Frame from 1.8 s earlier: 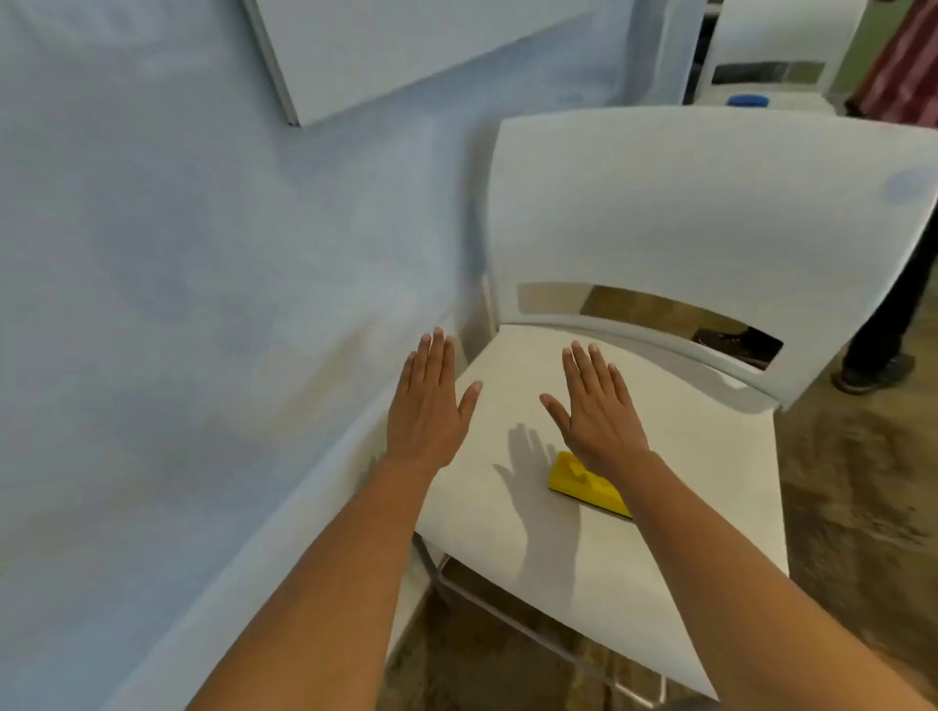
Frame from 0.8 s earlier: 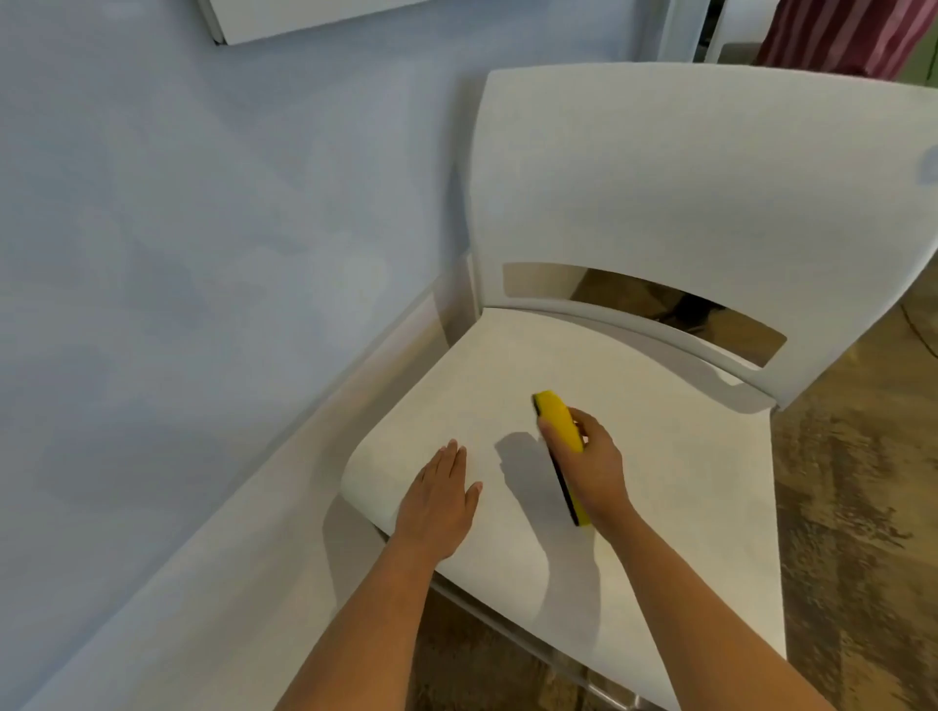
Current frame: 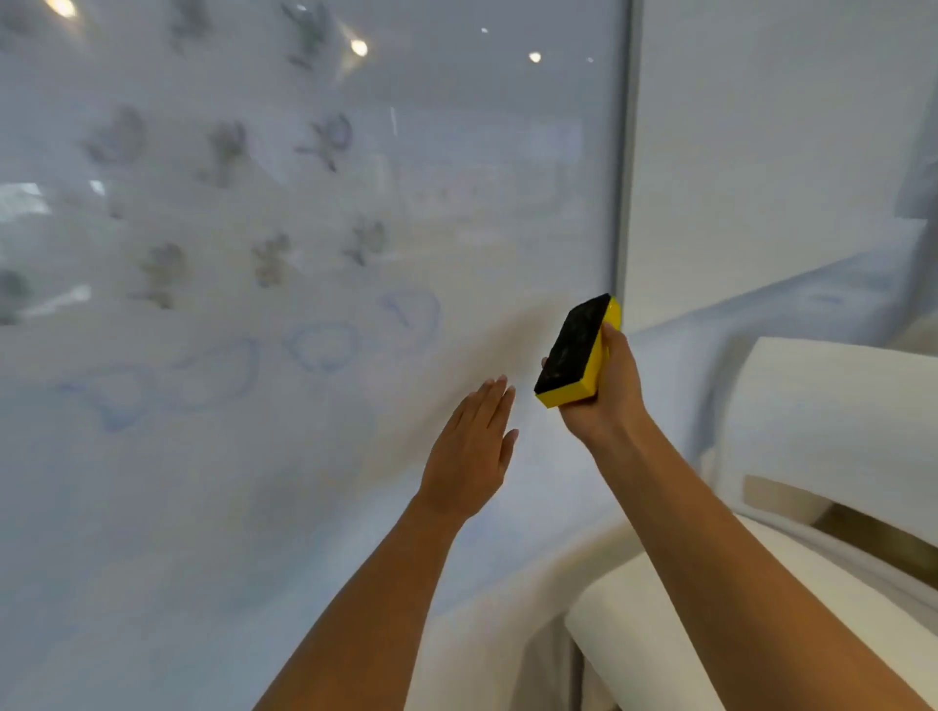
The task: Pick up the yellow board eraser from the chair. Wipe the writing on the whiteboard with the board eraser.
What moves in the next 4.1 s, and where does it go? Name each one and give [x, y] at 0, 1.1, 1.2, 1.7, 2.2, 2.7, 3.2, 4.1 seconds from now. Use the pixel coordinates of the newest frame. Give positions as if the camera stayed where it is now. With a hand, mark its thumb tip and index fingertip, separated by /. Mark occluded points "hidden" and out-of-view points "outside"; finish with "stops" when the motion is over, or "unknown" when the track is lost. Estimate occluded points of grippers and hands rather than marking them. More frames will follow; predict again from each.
yellow board eraser: [579, 350] outside outside outside hidden hidden hidden outside
left hand: [515, 430]/[507, 385] outside outside outside outside outside outside outside
right hand: [601, 328]/[583, 326] outside outside unknown

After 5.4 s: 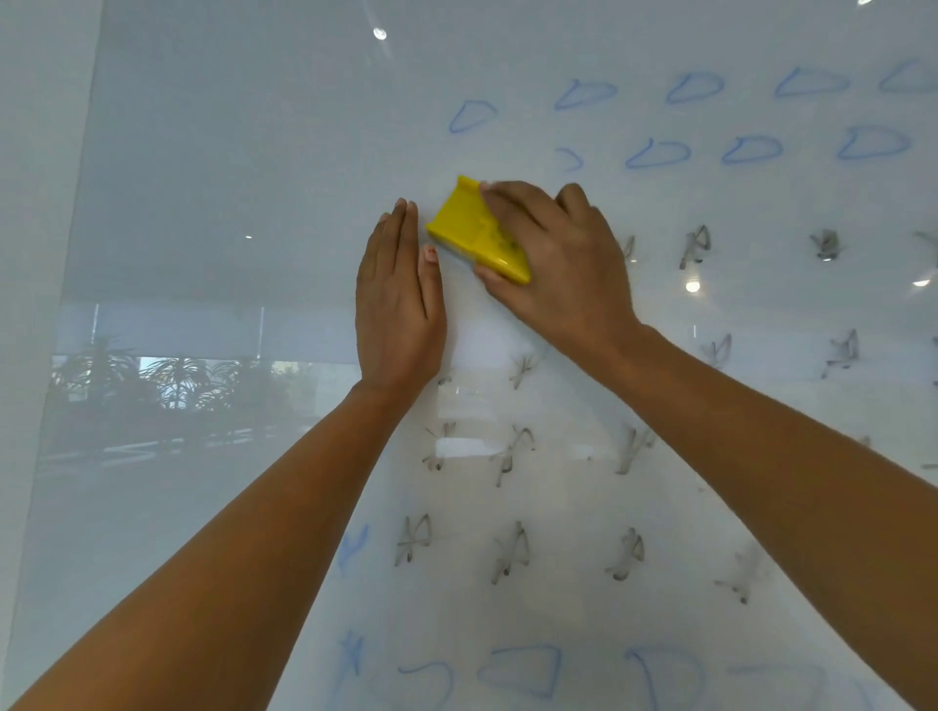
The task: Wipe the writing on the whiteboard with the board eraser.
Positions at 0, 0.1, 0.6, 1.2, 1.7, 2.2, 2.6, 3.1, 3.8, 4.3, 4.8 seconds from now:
yellow board eraser: [484, 235] [511, 230] [577, 223] [618, 67] [523, 139] [637, 170] [636, 266] [661, 268] [875, 169] [881, 214] [854, 131]
left hand: [419, 246]/[400, 203] [422, 251]/[404, 205] [428, 255]/[408, 206] [427, 254]/[407, 207] [426, 255]/[408, 209] [427, 257]/[407, 208] [447, 248]/[424, 199] [551, 232]/[536, 180] [548, 240]/[532, 188] stops
right hand: [488, 263]/[494, 185] [522, 242]/[534, 165] [577, 250]/[592, 175] [613, 90]/[654, 18] [534, 148]/[556, 70] [634, 200]/[668, 126] [644, 290]/[657, 220] [686, 286]/[707, 217] [851, 194]/[929, 123] [874, 228]/outside [839, 160]/[907, 76]

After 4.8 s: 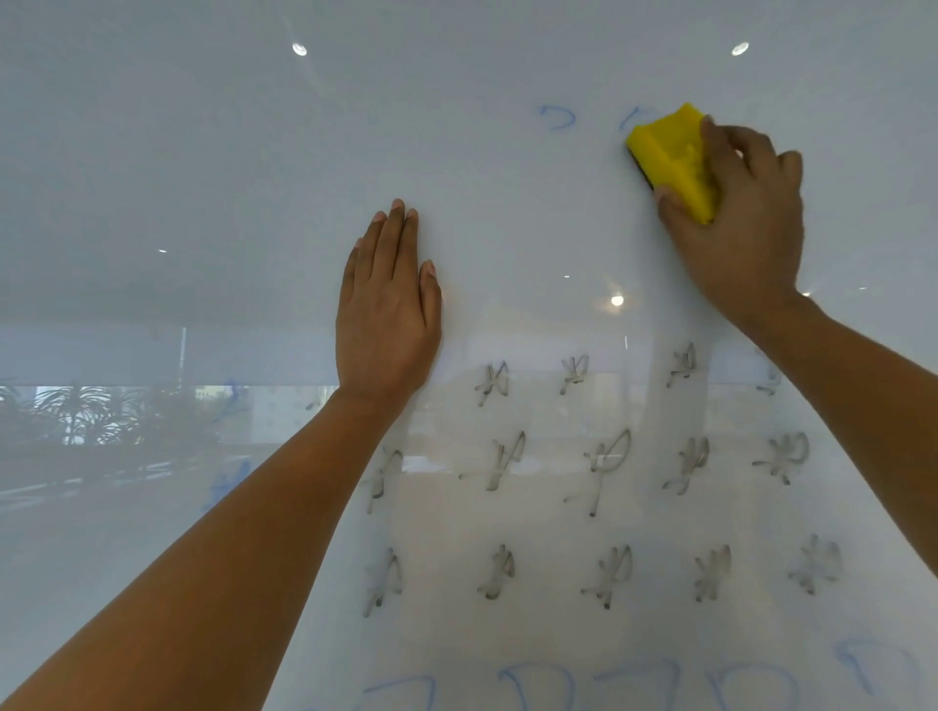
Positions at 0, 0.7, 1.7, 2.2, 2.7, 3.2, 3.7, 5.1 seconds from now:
yellow board eraser: [682, 166] [615, 137] [552, 295] [563, 390] [595, 420] [684, 393] [782, 378] [526, 470]
left hand: [419, 264]/[402, 211] [418, 264]/[401, 211] [412, 263]/[400, 213] [420, 294]/[407, 240] [444, 352]/[433, 293] [445, 359]/[433, 301] [445, 359]/[433, 301] [417, 351]/[421, 301]
right hand: [671, 190]/[717, 120] [612, 148]/[657, 80] [567, 302]/[583, 234] [568, 412]/[579, 346] [615, 451]/[632, 383] [681, 418]/[726, 359] [740, 420]/[799, 369] [540, 475]/[537, 404]

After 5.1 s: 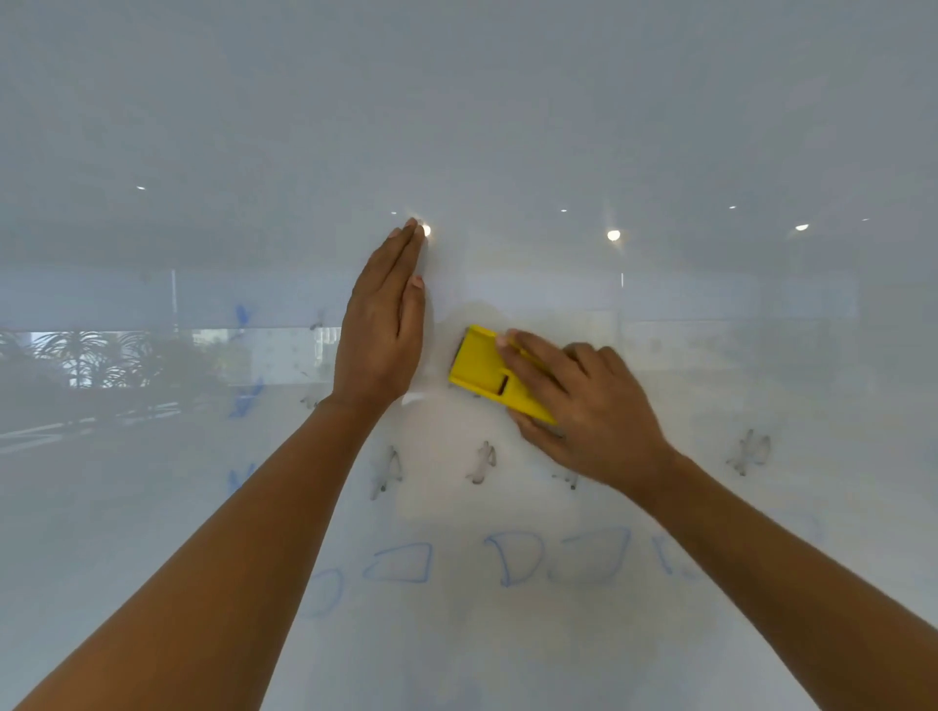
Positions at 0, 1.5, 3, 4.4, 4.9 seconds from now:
yellow board eraser: [506, 378] [345, 209] [272, 444] [281, 471] [284, 652]
left hand: [407, 273]/[410, 227] [185, 341]/[175, 288] [154, 349]/[161, 298] [178, 363]/[173, 308] [183, 373]/[174, 315]
right hand: [518, 383]/[516, 321] [354, 251]/[367, 173] [297, 451]/[267, 387] [297, 498]/[278, 434] [293, 660]/[237, 637]

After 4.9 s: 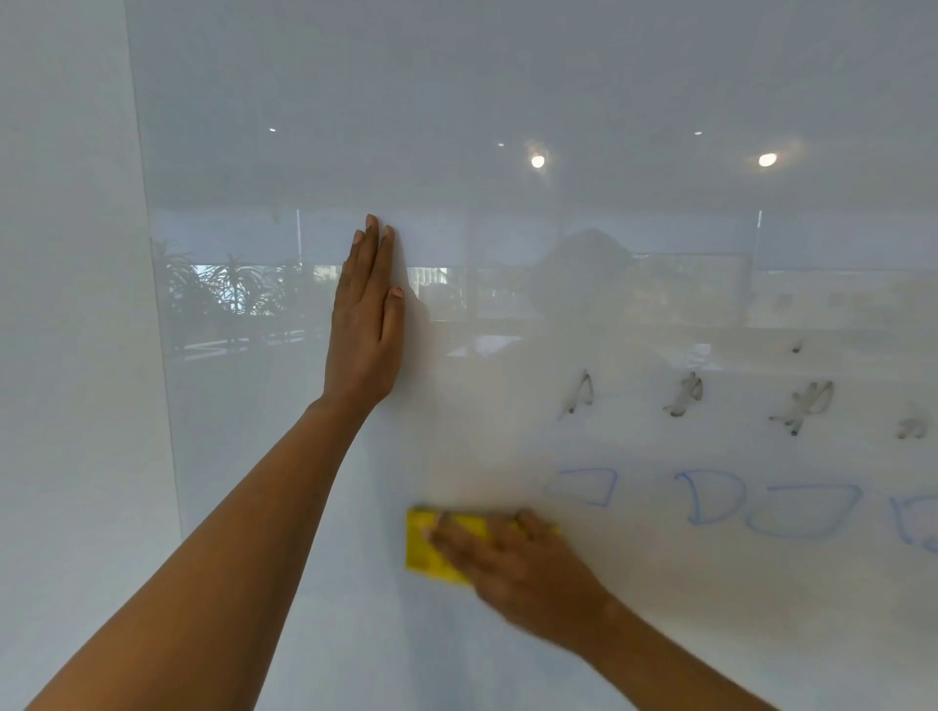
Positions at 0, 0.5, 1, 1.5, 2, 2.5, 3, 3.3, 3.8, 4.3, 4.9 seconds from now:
yellow board eraser: [469, 547] [431, 589] [543, 600] [581, 542] [616, 451] [614, 370] [698, 337] [536, 358] [740, 345] [756, 305] [843, 392]
left hand: [387, 285]/[378, 228] [392, 292]/[380, 230] [400, 292]/[382, 232] [473, 360]/[467, 303] [480, 366]/[471, 312] [479, 367]/[472, 313] [475, 368]/[470, 313] [476, 368]/[470, 315] [474, 369]/[469, 315] [476, 369]/[470, 317] [492, 367]/[478, 316]
right hand: [476, 556]/[431, 527] [451, 594]/[415, 578] [561, 615]/[513, 582] [599, 549]/[595, 493] [608, 472]/[634, 421] [596, 399]/[631, 341] [666, 354]/[738, 306] [547, 374]/[561, 298] [705, 366]/[783, 316] [698, 339]/[768, 280] [792, 406]/[887, 363]

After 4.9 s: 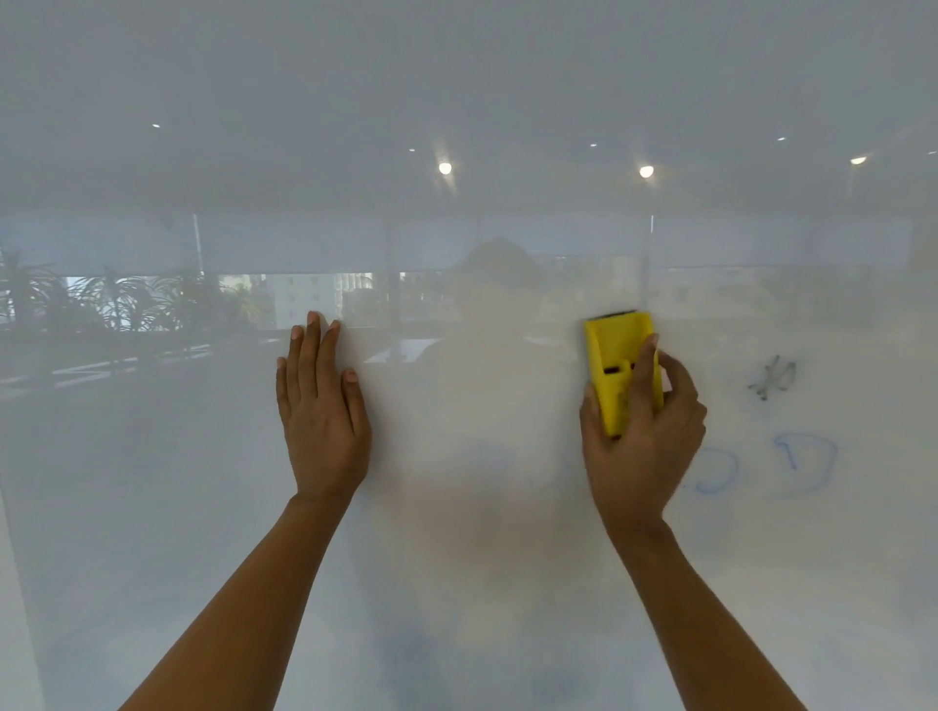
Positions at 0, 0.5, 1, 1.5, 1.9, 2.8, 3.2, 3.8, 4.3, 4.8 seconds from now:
yellow board eraser: [623, 371] [605, 455] [547, 540] [580, 466] [698, 339] [656, 387] [840, 499] [911, 490] [745, 343] [631, 218]
left hand: [341, 370]/[325, 323] [358, 370]/[337, 323] [485, 367]/[473, 315] [513, 369]/[507, 318] stops
right hand: [591, 385]/[649, 345] [588, 471]/[616, 425] [561, 548]/[563, 495] [570, 485]/[588, 434] [661, 349]/[736, 311] [649, 396]/[709, 347] [788, 482]/[876, 496] [872, 474]/outside [718, 361]/[786, 313] [611, 258]/[658, 188]

